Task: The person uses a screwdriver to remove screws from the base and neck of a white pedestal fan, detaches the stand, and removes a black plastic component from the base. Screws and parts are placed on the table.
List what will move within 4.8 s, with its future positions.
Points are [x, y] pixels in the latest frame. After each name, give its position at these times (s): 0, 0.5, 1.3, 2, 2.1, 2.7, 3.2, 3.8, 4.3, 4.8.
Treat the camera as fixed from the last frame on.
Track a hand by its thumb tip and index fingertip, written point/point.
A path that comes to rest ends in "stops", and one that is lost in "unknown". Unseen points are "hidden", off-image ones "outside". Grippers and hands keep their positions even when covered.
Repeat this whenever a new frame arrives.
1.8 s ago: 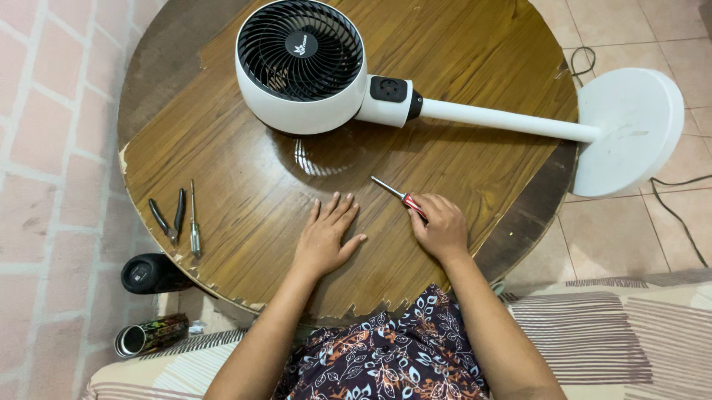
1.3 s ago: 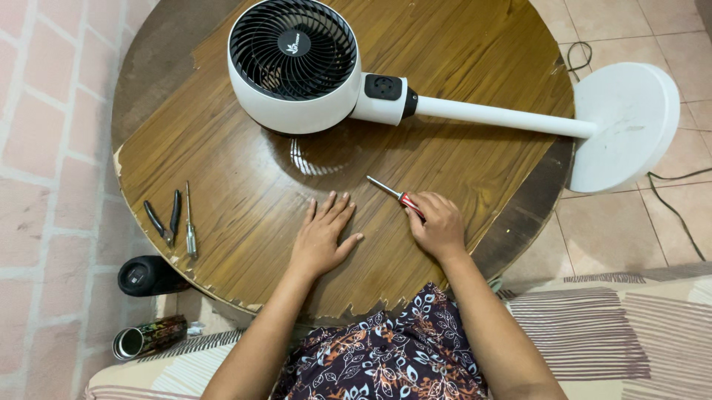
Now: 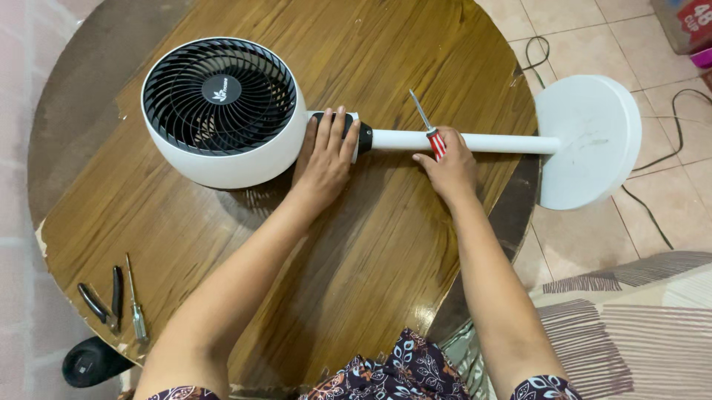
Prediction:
white pedestal fan: [313, 131] [308, 146] [299, 245] [296, 263] stops
screwdriver with red flag-pattern handle: [434, 136] [429, 150] [428, 234] [407, 240] [409, 244] [387, 260] [382, 258] [375, 265] [374, 273] [369, 276]
left hand: [345, 153]/[353, 118] [344, 151]/[350, 126] [340, 250]/[343, 231] [365, 274]/[345, 243] [358, 273]/[347, 245] [354, 274]/[347, 248] [353, 274]/[347, 248] [353, 275]/[346, 250] [353, 274]/[347, 260] [354, 274]/[348, 261]
right hand: [416, 158]/[438, 135] [411, 171]/[434, 157] [416, 268]/[436, 243] [425, 261]/[432, 241] [422, 257]/[430, 239] [385, 259]/[402, 230] [377, 257]/[394, 229] [354, 274]/[387, 246] [365, 281]/[382, 258] [367, 288]/[376, 269]

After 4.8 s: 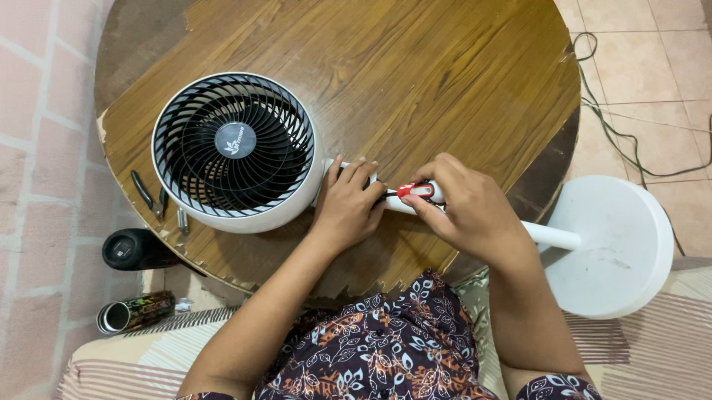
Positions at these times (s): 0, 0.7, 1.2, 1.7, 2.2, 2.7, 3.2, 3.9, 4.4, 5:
right hand: [409, 200]/[421, 183] [400, 208]/[420, 155] [410, 203]/[429, 188] [434, 213]/[403, 201] [415, 183]/[445, 187] [426, 207]/[411, 198] [419, 182]/[453, 184] [427, 214]/[398, 197] [415, 188]/[441, 186] [399, 223]/[396, 181]

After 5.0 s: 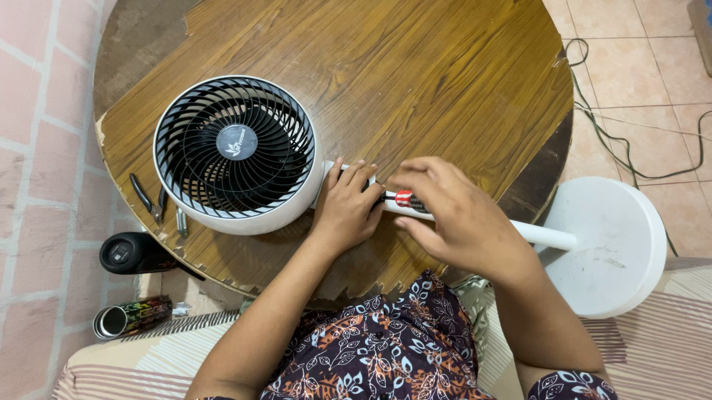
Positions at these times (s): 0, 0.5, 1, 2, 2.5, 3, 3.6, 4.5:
right hand: [401, 223]/[397, 182] [413, 202]/[423, 187] [401, 223]/[399, 178] [403, 207]/[413, 167] [424, 212]/[412, 188] [412, 187]/[440, 181] [415, 222]/[392, 188] [405, 216]/[397, 179]

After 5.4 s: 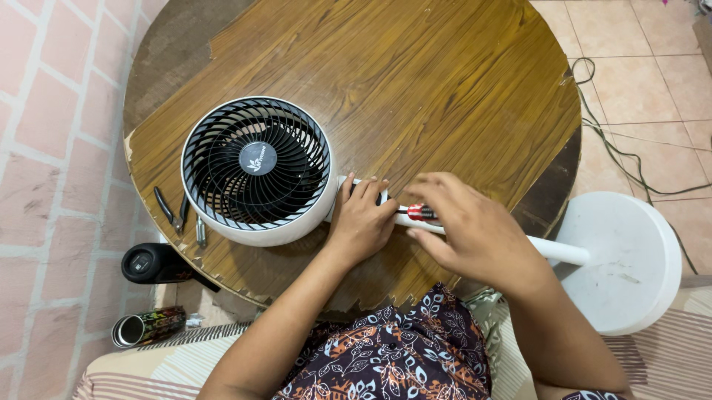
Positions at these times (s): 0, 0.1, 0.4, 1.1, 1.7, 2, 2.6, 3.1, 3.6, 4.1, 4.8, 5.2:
right hand: [419, 229]/[416, 188] [424, 215]/[443, 193] [435, 229]/[428, 202] [432, 211]/[446, 203] [427, 231]/[420, 185] [441, 205]/[458, 203] [437, 235]/[414, 198] [429, 226]/[429, 202] [415, 229]/[420, 186] [437, 236]/[409, 204] [427, 216]/[434, 198] [445, 228]/[421, 206]

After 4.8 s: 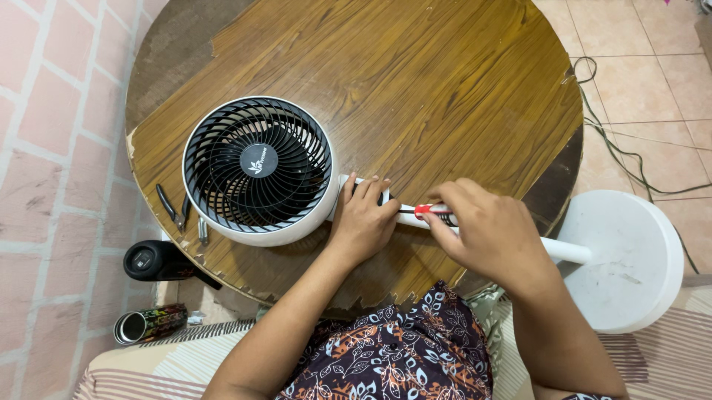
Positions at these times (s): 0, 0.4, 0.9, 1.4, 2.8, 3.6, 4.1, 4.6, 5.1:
screwdriver with red flag-pattern handle: [425, 211] [422, 215] [427, 211] [424, 212] [425, 208] [423, 214] [423, 216] [427, 213] [455, 197]
right hand: [428, 217]/[435, 198] [446, 229]/[422, 206] [435, 220]/[436, 200] [417, 229]/[427, 189] [439, 219]/[440, 200] [432, 227]/[434, 209] [437, 237]/[423, 198] [447, 233]/[434, 208] [475, 216]/[463, 191]

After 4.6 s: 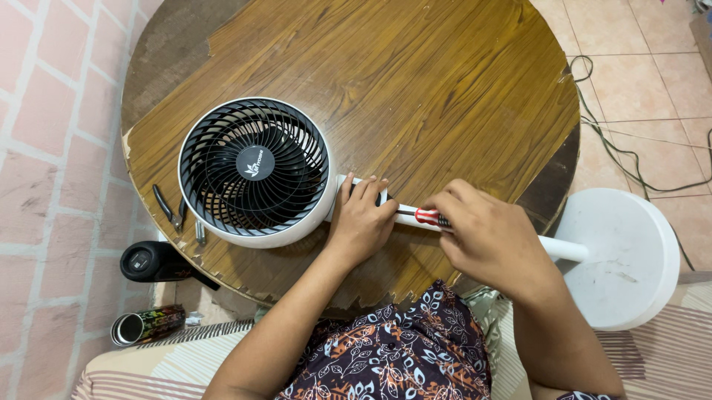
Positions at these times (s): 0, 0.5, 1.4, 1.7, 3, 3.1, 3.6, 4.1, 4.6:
white pedestal fan: [337, 197] [338, 197] [339, 193] [340, 192] [367, 133] [365, 133] [360, 138] stops
screwdriver with red flag-pattern handle: [426, 216] [454, 199] [431, 170] [439, 148] stops
left hand: [393, 215]/[390, 210] [395, 213]/[390, 207] [396, 209]/[388, 205] [399, 210]/[391, 207] [374, 223]/[378, 211] [368, 223]/[374, 210] [316, 225]/[321, 209] [247, 222]/[249, 211] [236, 192]/[236, 184]
right hand: [446, 233]/[433, 208] [473, 216]/[462, 191] [433, 194]/[442, 177] [410, 227]/[416, 202] [413, 181]/[424, 160] [408, 182]/[424, 158] [387, 187]/[400, 167] [291, 222]/[284, 201] [278, 218]/[275, 201]

